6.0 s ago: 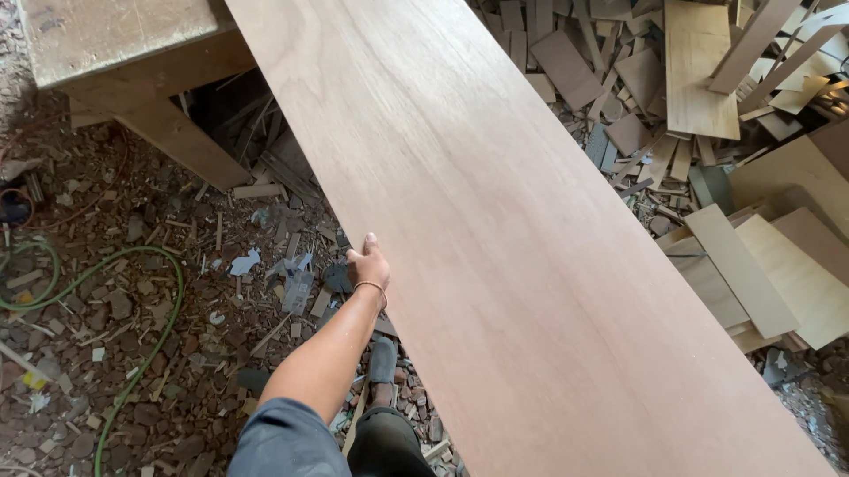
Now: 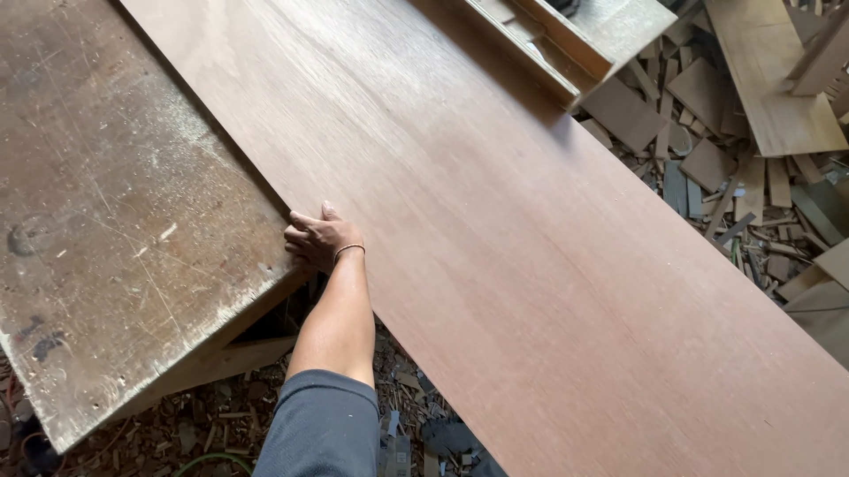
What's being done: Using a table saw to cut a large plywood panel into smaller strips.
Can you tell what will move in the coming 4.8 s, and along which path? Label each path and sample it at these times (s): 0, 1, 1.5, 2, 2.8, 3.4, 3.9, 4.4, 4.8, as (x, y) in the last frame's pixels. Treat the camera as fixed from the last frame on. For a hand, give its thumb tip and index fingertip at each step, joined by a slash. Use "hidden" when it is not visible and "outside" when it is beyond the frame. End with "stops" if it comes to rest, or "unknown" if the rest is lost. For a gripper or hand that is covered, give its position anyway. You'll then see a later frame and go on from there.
large plywood panel: (491, 219) (400, 140) (398, 136) (421, 177) (676, 445) (551, 321) (435, 203) (366, 126) (332, 107)
left hand: (327, 204)/(294, 216) (227, 99)/(195, 111) (219, 83)/(188, 81) (365, 258)/(317, 223) outside (526, 466)/(498, 475) (397, 310)/(372, 330) (320, 209)/(308, 235) (318, 209)/(311, 237)

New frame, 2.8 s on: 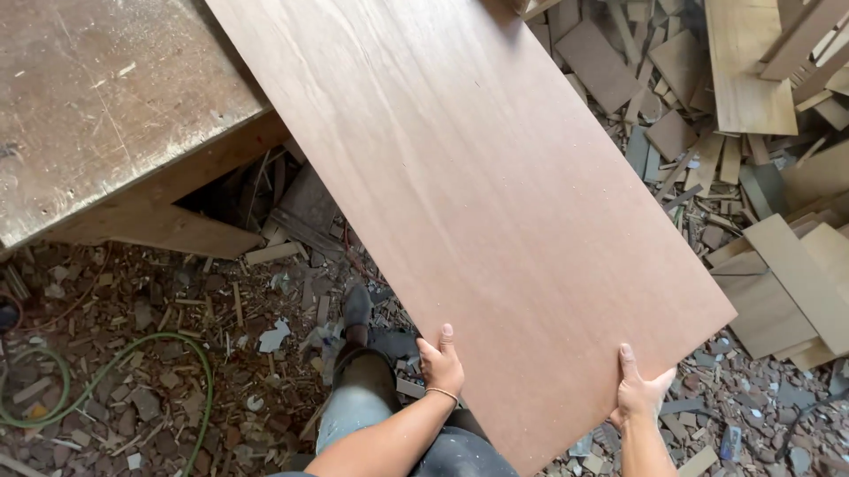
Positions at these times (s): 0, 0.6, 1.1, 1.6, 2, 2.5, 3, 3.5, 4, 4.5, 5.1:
large plywood panel: (491, 199) (422, 110) (347, 7) outside outside outside outside outside outside outside outside
left hand: (448, 327)/(431, 342) (386, 218)/(369, 238) (307, 93)/(288, 118) (260, 14)/(250, 43) (264, 29)/(257, 60) (316, 64)/(284, 43) (334, 39)/(304, 21) outside outside outside outside
right hand: (621, 347)/(670, 363) (543, 221)/(587, 238) (445, 91)/(493, 120) (383, 17)/(428, 45) (374, 6)/outside (401, 11)/outside outside outside outside outside outside

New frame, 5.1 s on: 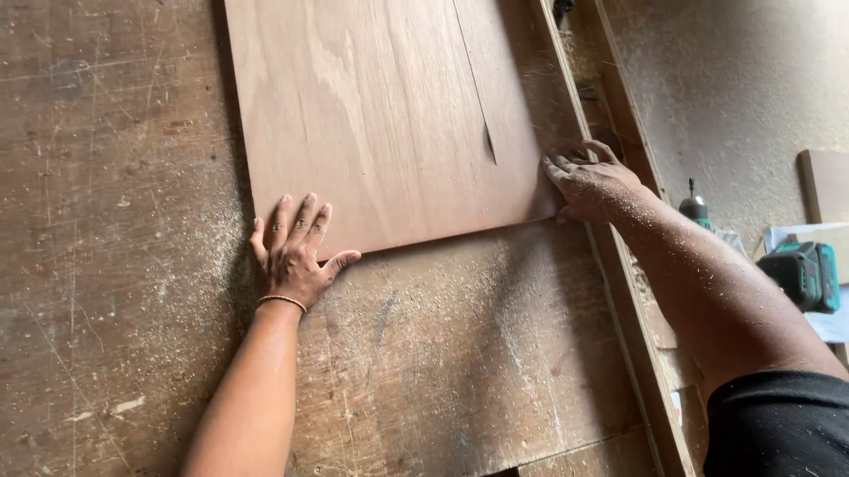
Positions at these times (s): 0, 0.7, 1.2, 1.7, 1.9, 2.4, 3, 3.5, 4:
large plywood panel: (385, 119) (378, 106) (364, 82) (367, 39) outside outside outside outside outside
narrow plywood strip: hidden (509, 95) (505, 67) (512, 22) outside outside outside outside outside
left hand: (360, 257)/(326, 206) (356, 214)/(321, 166) (354, 203)/(320, 156) (344, 184)/(306, 132) (351, 181)/(298, 105) (218, 30)/outside outside outside outside
right hand: (562, 225)/(546, 158) (547, 184)/(533, 120) (549, 168)/(536, 95) (556, 160)/(544, 86) (554, 124)/(569, 57) outside outside outside outside

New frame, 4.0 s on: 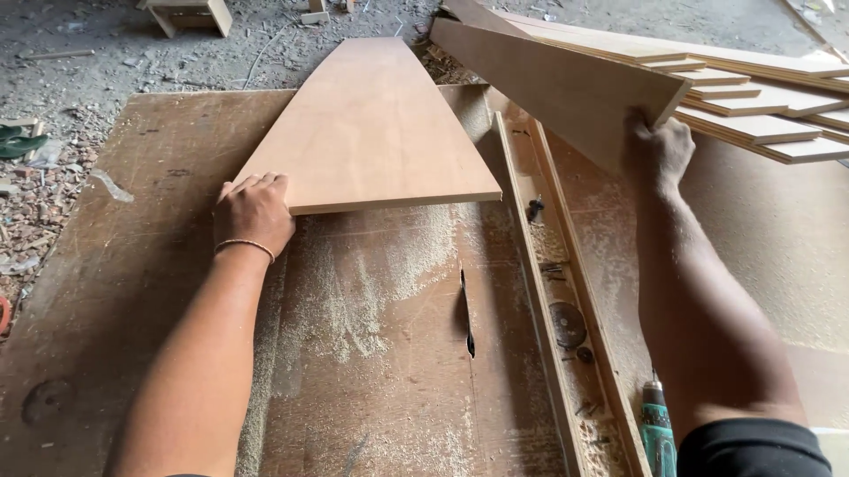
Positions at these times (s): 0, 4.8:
narrow plywood strip: (557, 86) (615, 33)
right hand: (638, 108)/(628, 135) (722, 158)/(742, 98)

